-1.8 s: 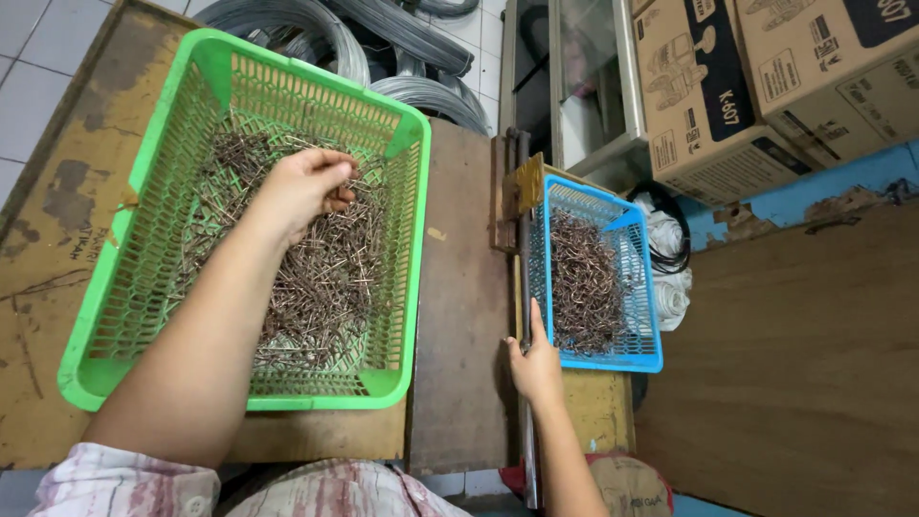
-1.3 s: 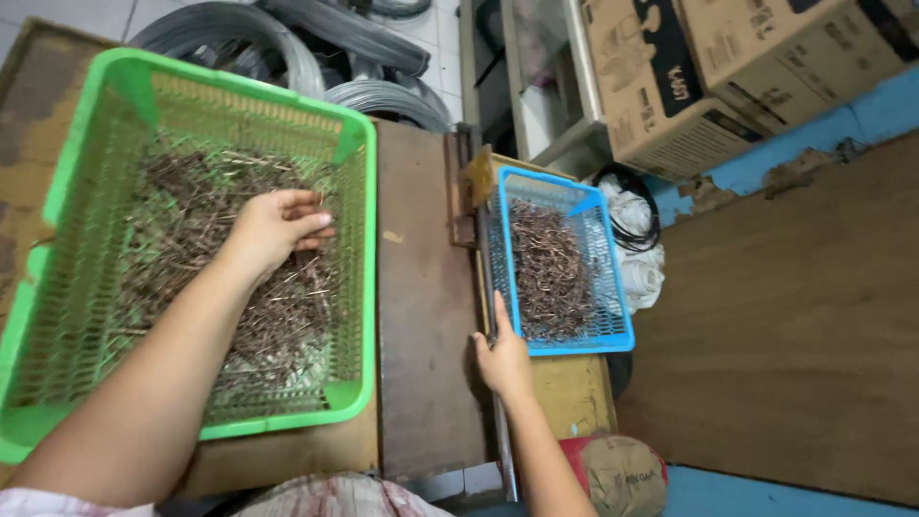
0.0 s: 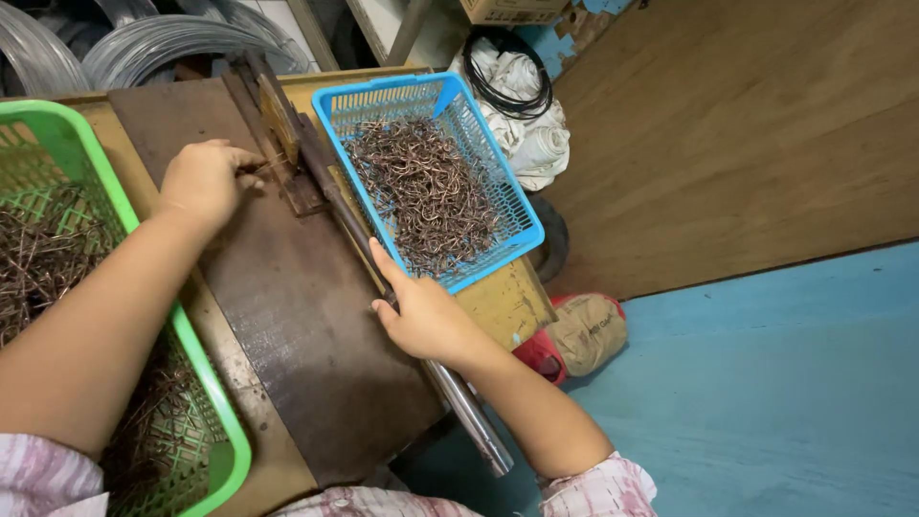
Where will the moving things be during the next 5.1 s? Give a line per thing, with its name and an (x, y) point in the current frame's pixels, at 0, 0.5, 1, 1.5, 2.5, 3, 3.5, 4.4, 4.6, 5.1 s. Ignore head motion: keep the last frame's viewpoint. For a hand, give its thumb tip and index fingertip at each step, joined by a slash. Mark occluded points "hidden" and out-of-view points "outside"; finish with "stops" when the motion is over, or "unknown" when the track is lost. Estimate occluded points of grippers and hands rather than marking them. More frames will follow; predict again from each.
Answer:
short copper wire piece: (270, 162) (282, 157) (284, 155) (299, 149) stops
left hand: (256, 182)/(260, 163) (274, 168)/(275, 150) (286, 176)/(273, 145) (273, 158)/(279, 153) (281, 160)/(284, 153) (279, 161)/(284, 155) (278, 161)/(280, 155) (280, 157)/(283, 152) (280, 157)/(284, 152) (244, 149)/(237, 121)

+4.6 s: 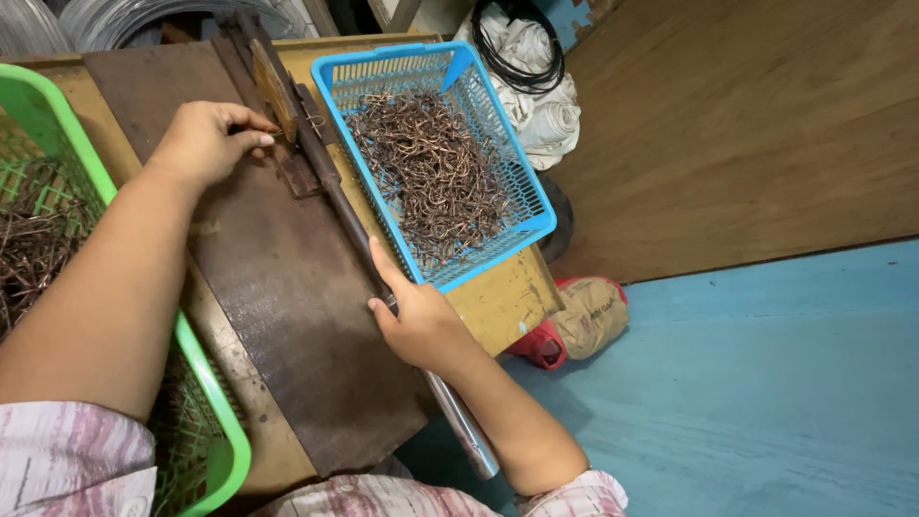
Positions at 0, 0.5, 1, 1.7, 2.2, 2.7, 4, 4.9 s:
metal lever handle of bending press: (360, 241) (360, 243) (355, 235) (347, 227) (348, 223) (350, 224) (354, 244) (352, 246)
short copper wire piece: (294, 129) (292, 131) (292, 131) hidden hidden hidden (283, 129) (272, 135)
left hand: (272, 136)/(277, 131) (232, 128)/(224, 96) (447, 242)/(443, 203) (441, 253)/(433, 220) (438, 254)/(438, 217) (438, 255)/(436, 217) (264, 134)/(256, 127) (254, 140)/(248, 134)
right hand: (375, 304)/(371, 237) (375, 303)/(383, 247) (366, 305)/(393, 296) (376, 306)/(387, 305) (379, 304)/(387, 303) (381, 304)/(392, 302) (370, 312)/(365, 248) (368, 317)/(369, 236)

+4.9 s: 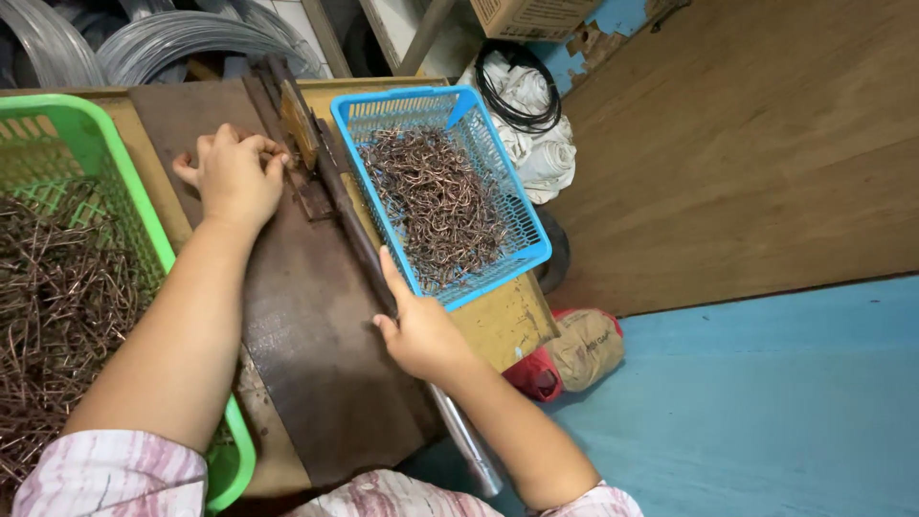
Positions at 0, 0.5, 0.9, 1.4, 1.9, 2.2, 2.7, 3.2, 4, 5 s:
metal lever handle of bending press: (368, 258) (367, 266) (370, 267) (374, 258) (388, 248) (377, 261) (374, 262) (374, 262) (377, 258) (380, 253)
short copper wire piece: (297, 158) (298, 155) (302, 157) (304, 164) (315, 191) (338, 193) (347, 190) hidden hidden hidden
left hand: (279, 163)/(274, 157) (283, 162)/(278, 155) (288, 162)/(283, 157) (289, 171)/(286, 166) (297, 204)/(295, 205) (317, 221)/(317, 217) (329, 208)/(320, 197) (304, 255)/(284, 253) (348, 339)/(353, 305) (144, 321)/(48, 291)
right hand: (379, 324)/(383, 250) (378, 321)/(384, 261) (378, 324)/(383, 261) (382, 322)/(385, 249) (395, 314)/(397, 239) (384, 320)/(389, 256) (381, 315)/(386, 259) (381, 312)/(389, 256) (383, 314)/(388, 257) (386, 304)/(392, 244)

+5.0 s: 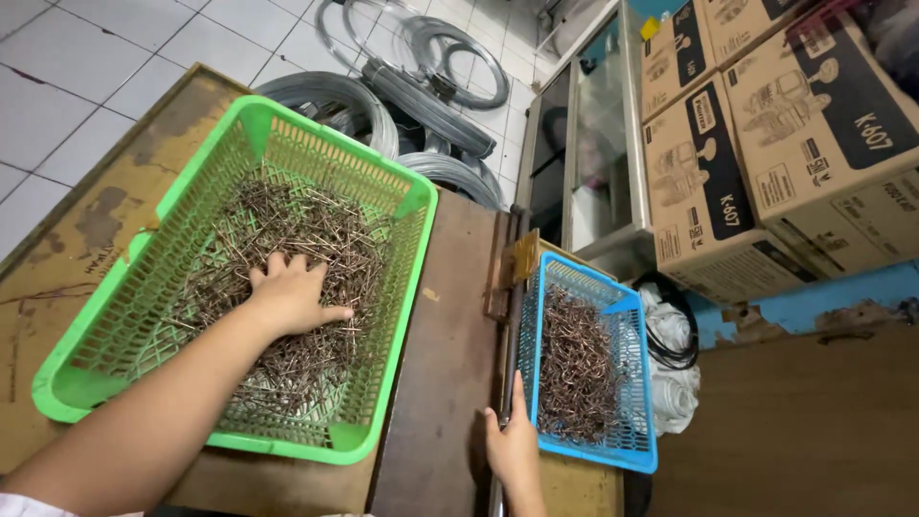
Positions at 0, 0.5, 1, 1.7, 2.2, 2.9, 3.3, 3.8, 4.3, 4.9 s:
short copper wire piece: hidden hidden hidden hidden hidden (345, 267) (337, 287) (345, 270) (354, 281) (466, 288)
left hand: (356, 312)/(324, 264) (353, 311)/(330, 271) (354, 301)/(358, 283) (343, 272)/(355, 266) (340, 286)/(367, 257) (353, 275)/(352, 258) (332, 246)/(347, 253) (349, 272)/(361, 261) (351, 293)/(355, 284) (437, 286)/(445, 290)

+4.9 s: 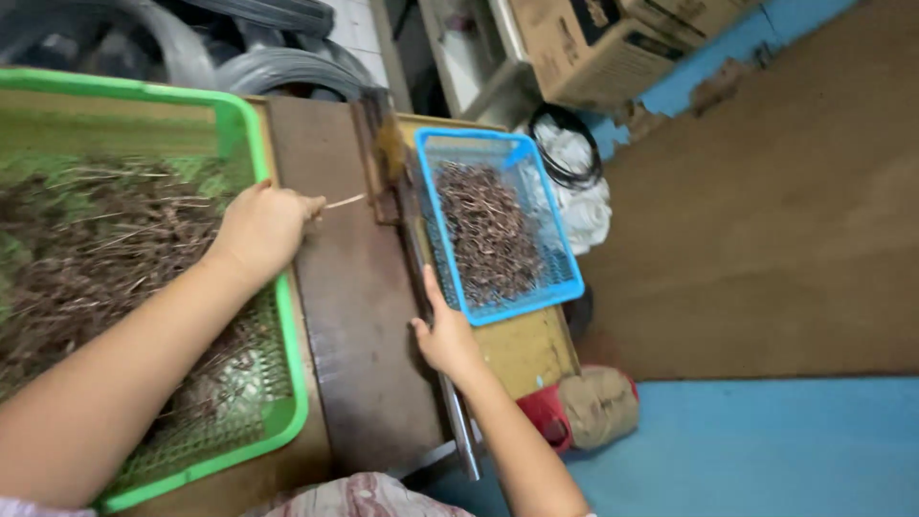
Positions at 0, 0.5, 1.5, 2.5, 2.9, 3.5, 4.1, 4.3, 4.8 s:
metal lever handle of bending press: (422, 276) (425, 263) (423, 258) (422, 260) (419, 261) (417, 254) (412, 247) (412, 247) (412, 255)
short copper wire piece: (342, 203) (359, 183) (387, 176) (389, 173) (389, 173) (389, 173) hidden hidden hidden
left hand: (306, 215)/(320, 215) (335, 193)/(341, 185) (368, 181)/(375, 175) (369, 177)/(370, 139) (485, 273)/(490, 242) (485, 278)/(487, 247) (480, 284)/(487, 253) (478, 287)/(484, 258) (475, 292)/(486, 258)
right hand: (416, 322)/(427, 265) (424, 321)/(429, 259) (421, 316)/(428, 259) (420, 314)/(433, 259) (412, 318)/(432, 305) (417, 314)/(434, 304) (416, 311)/(428, 314) (416, 311)/(427, 317) (416, 318)/(427, 322)

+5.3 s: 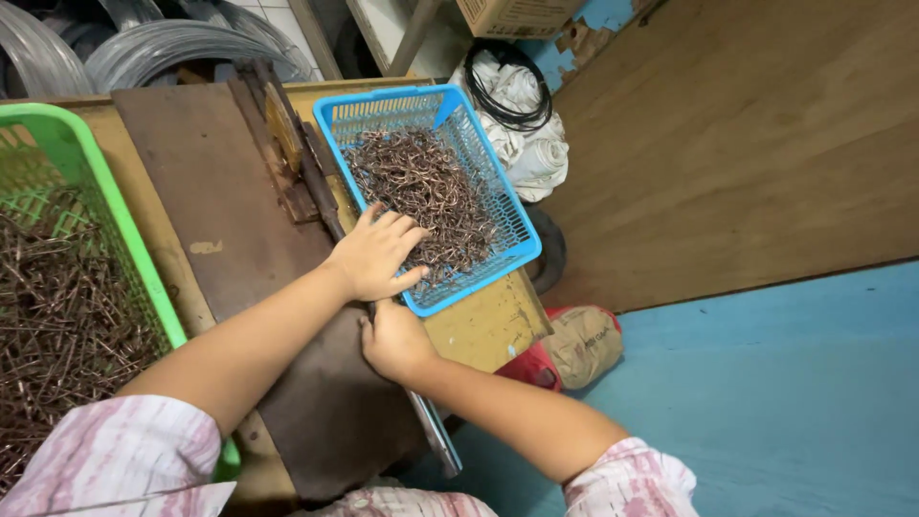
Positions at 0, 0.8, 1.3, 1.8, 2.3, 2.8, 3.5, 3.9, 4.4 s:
metal lever handle of bending press: (345, 251) (347, 266) (351, 259) (358, 247) (350, 266) (354, 266) (357, 266) (352, 264) (360, 264)
short copper wire piece: hidden (283, 167) (283, 172) (295, 193) (320, 183) (299, 169) hidden hidden hidden
left hand: (425, 271)/(419, 236) (271, 172)/(265, 168) (273, 178)/(268, 175) (273, 210)/(272, 212) (309, 205)/(307, 196) (278, 202)/(269, 195) (310, 250)/(206, 99) (238, 321)/(174, 219) (143, 322)/(11, 267)
right hand: (363, 314)/(374, 310) (357, 326)/(357, 266) (367, 326)/(363, 253) (374, 317)/(369, 241) (363, 327)/(363, 267) (368, 324)/(367, 264) (370, 324)/(367, 263) (368, 322)/(366, 262) (370, 318)/(369, 256)

